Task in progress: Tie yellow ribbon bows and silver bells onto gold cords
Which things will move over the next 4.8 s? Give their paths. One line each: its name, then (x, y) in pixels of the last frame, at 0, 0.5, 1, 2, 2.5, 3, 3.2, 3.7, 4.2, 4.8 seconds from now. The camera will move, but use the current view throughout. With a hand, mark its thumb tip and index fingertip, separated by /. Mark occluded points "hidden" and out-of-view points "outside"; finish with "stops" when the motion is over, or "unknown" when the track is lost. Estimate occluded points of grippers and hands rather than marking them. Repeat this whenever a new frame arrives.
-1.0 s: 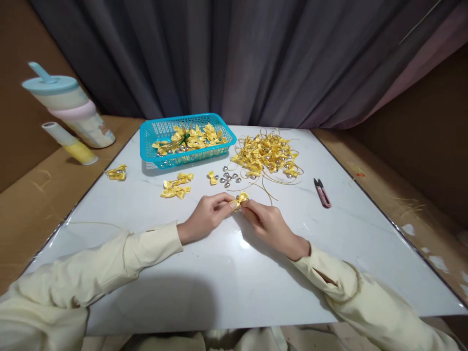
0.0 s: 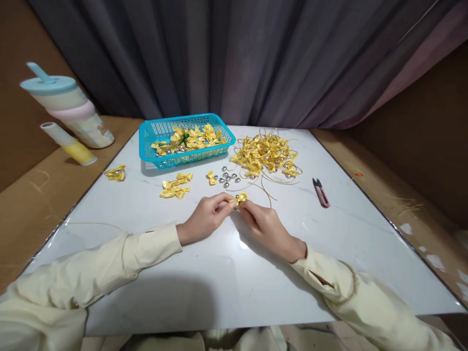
yellow ribbon bow with bell and gold cord: (239, 200) (237, 198) (234, 210) (236, 218) (245, 223) (246, 221) (245, 221) (246, 216) (242, 215) (242, 214)
left hand: (236, 204)/(236, 208) (235, 204)/(235, 209) (234, 210)/(233, 219) (238, 217)/(239, 223) (245, 225)/(242, 232) (246, 223)/(243, 230) (244, 224)/(242, 229) (243, 216)/(244, 224) (242, 211)/(244, 219) (244, 217)/(244, 221)
right hand: (244, 211)/(243, 219) (251, 208)/(245, 196) (240, 206)/(225, 183) (261, 173)/(261, 167) (247, 178)/(248, 170) (247, 226)/(249, 222) (246, 225)/(249, 223) (250, 217)/(250, 214) (248, 216)/(246, 217) (247, 216)/(245, 218)

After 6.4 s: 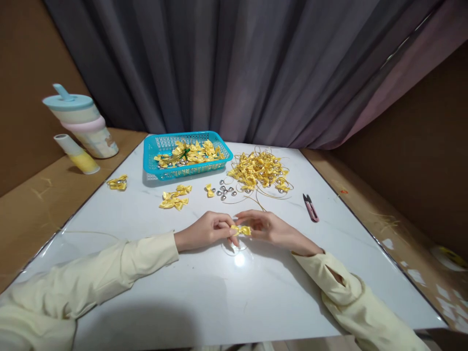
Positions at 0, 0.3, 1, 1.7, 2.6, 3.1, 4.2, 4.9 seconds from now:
yellow ribbon bow with bell and gold cord: (241, 230) (241, 233) (235, 224) (233, 213) (240, 216) (238, 212) (235, 212) (236, 216)
left hand: (241, 231)/(237, 237) (242, 234)/(236, 239) (238, 227)/(231, 231) (234, 218)/(231, 223) (239, 223)/(239, 225) (238, 218)/(237, 220) (236, 217)/(235, 221) (235, 222)/(236, 225)
right hand: (245, 233)/(235, 220) (241, 227)/(236, 231) (249, 210)/(246, 203) (234, 227)/(231, 232) (239, 227)/(234, 238) (239, 227)/(231, 225) (242, 220)/(240, 225) (245, 222)/(236, 217)

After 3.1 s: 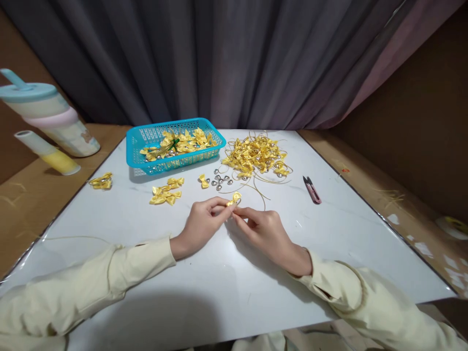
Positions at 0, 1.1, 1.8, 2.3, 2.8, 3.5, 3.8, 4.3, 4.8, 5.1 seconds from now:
yellow ribbon bow with bell and gold cord: (235, 201) (230, 201) (232, 205) (232, 204) (234, 210) (235, 211) (235, 209) (233, 209) (232, 208) (235, 211)
left hand: (235, 207)/(234, 209) (232, 207)/(232, 210) (232, 212)/(234, 215) (231, 211)/(233, 214) (233, 216)/(237, 220) (234, 218)/(237, 221) (232, 217)/(237, 221) (232, 216)/(236, 219) (230, 215)/(234, 218) (233, 219)/(237, 222)
right hand: (236, 216)/(228, 216) (239, 208)/(237, 214) (243, 210)/(233, 206) (243, 209)/(237, 210) (240, 207)/(237, 209) (242, 207)/(241, 209) (248, 208)/(246, 211) (243, 218)/(247, 220) (246, 214)/(237, 216) (246, 212)/(236, 212)

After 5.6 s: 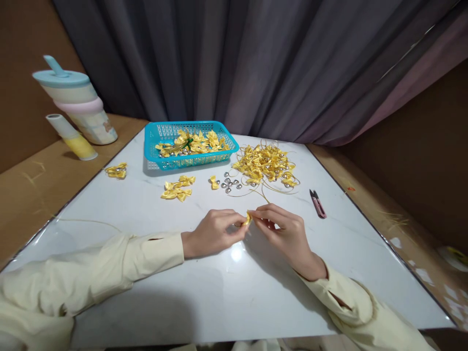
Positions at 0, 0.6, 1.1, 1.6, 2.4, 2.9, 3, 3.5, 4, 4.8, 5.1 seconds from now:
right hand: (256, 216)/(248, 217) (255, 220)/(247, 223) (259, 217)/(252, 218) (257, 217)/(250, 219) (257, 219)/(249, 222) (257, 222)/(250, 227) (257, 222)/(250, 226) (257, 221)/(250, 222) (258, 220)/(249, 223) (258, 223)/(253, 227) (256, 227)/(250, 230)

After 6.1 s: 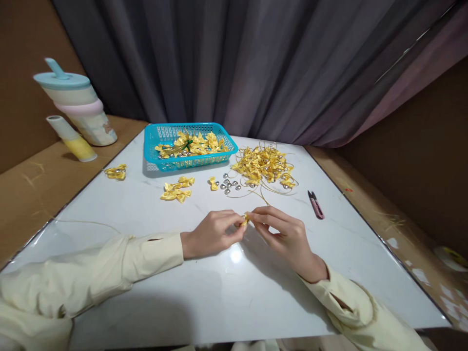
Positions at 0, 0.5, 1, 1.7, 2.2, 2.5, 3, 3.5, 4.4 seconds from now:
yellow ribbon bow with bell and gold cord: (245, 219) (247, 221) (244, 211) (243, 206) (247, 207) (247, 208) (247, 207) (245, 205) (243, 208)
left hand: (245, 225)/(245, 230) (245, 227)/(247, 231) (241, 218)/(244, 221) (240, 214)/(242, 212) (245, 216)/(246, 214) (247, 212)/(243, 216) (244, 211)/(243, 214) (243, 208)/(242, 211) (250, 211)/(248, 215)
right hand: (257, 220)/(247, 221) (257, 220)/(248, 221) (255, 223)/(253, 227) (239, 220)/(246, 217) (242, 217)/(245, 232) (241, 218)/(246, 236) (241, 218)/(244, 232) (250, 211)/(246, 212) (256, 215)/(243, 208)

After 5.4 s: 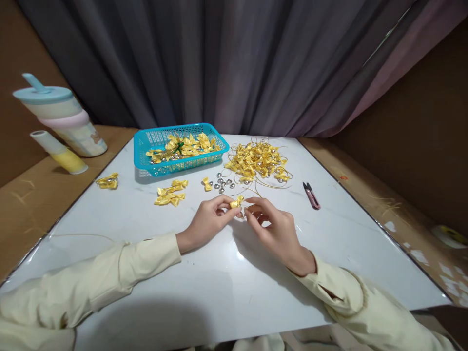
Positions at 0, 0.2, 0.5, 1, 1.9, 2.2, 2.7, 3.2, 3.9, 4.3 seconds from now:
left hand: (241, 209)/(239, 208) (240, 208)/(237, 208) (236, 209)/(234, 207) (236, 210)/(235, 210) (237, 208)/(237, 209) (238, 207)/(237, 207) (238, 209)/(237, 209) (238, 210)/(238, 213) (239, 214)/(241, 217) (241, 216)/(242, 219)
right hand: (249, 212)/(244, 204) (245, 216)/(246, 207) (238, 216)/(244, 212) (239, 218)/(236, 222) (238, 217)/(233, 219) (246, 210)/(242, 213) (248, 206)/(247, 208) (246, 210)/(252, 213) (246, 206)/(244, 210) (247, 208)/(244, 211)

